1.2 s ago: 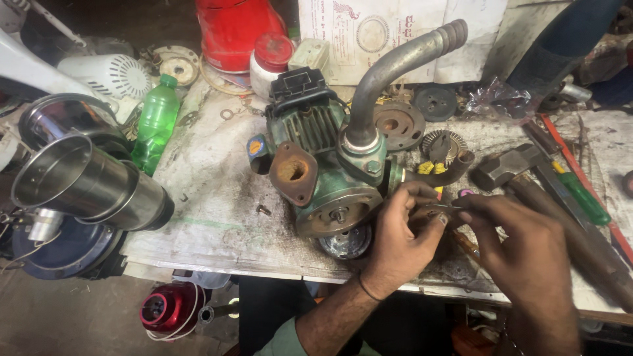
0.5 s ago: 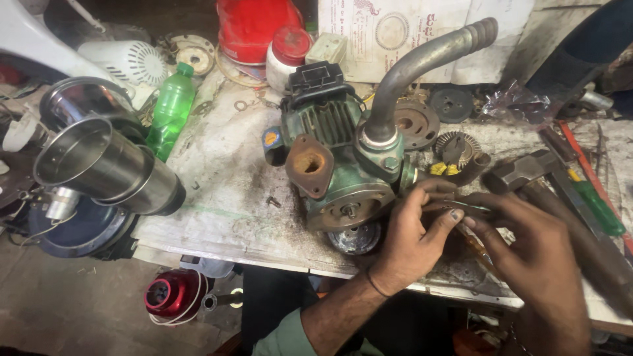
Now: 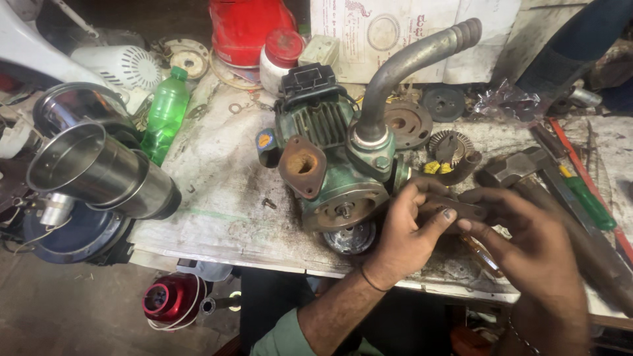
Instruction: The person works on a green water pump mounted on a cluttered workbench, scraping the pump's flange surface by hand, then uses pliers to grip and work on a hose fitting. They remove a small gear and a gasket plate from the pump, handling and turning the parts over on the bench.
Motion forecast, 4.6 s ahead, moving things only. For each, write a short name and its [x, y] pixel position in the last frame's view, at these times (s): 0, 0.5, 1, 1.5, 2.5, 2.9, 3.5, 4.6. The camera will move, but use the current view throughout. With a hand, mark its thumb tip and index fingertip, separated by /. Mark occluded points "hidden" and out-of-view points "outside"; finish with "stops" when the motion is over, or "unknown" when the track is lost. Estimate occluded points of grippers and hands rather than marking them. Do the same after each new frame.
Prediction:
brown oval gasket plate: [451, 208] [453, 204] [442, 199] [438, 191] [448, 202] [451, 202] [460, 210] [457, 235]
left hand: [451, 215]/[444, 191] [444, 210]/[433, 182] [435, 207]/[416, 175] [423, 200]/[412, 170] [438, 218]/[419, 182] [441, 215]/[418, 180] [451, 226]/[432, 189] [433, 240]/[417, 215]
right hand: [464, 229]/[467, 199] [475, 206]/[491, 177] [457, 226]/[528, 160] [453, 220]/[519, 154] [457, 207]/[478, 172] [465, 213]/[486, 172] [471, 222]/[496, 176] [486, 243]/[493, 233]

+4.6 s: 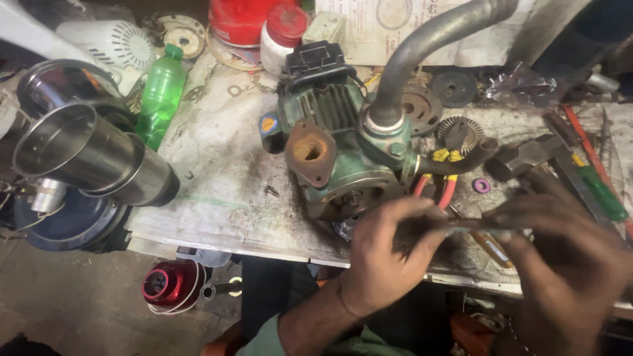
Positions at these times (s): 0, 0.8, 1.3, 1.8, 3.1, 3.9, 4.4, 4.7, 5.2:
brown oval gasket plate: [467, 224] [318, 162] [314, 153] stops
rusty bent pipe with oval flange: [457, 167] [457, 167] [457, 167] [457, 167] [470, 164] [499, 171] [505, 204] [507, 191] [549, 177]
left hand: [441, 230]/[426, 204] [338, 203]/[300, 129] [343, 192]/[302, 122] [342, 192]/[305, 121] [346, 199]/[301, 119] [339, 240]/[263, 169] [459, 272]/[440, 247] [477, 251]/[468, 199] [485, 198]/[459, 165]
right hand: [495, 233]/[503, 223] [358, 197]/[350, 178] [352, 199]/[342, 159] [355, 193]/[350, 153] [494, 181]/[519, 170] [511, 169]/[508, 159] [524, 195]/[504, 192] [537, 189]/[520, 190] [574, 184]/[584, 172]

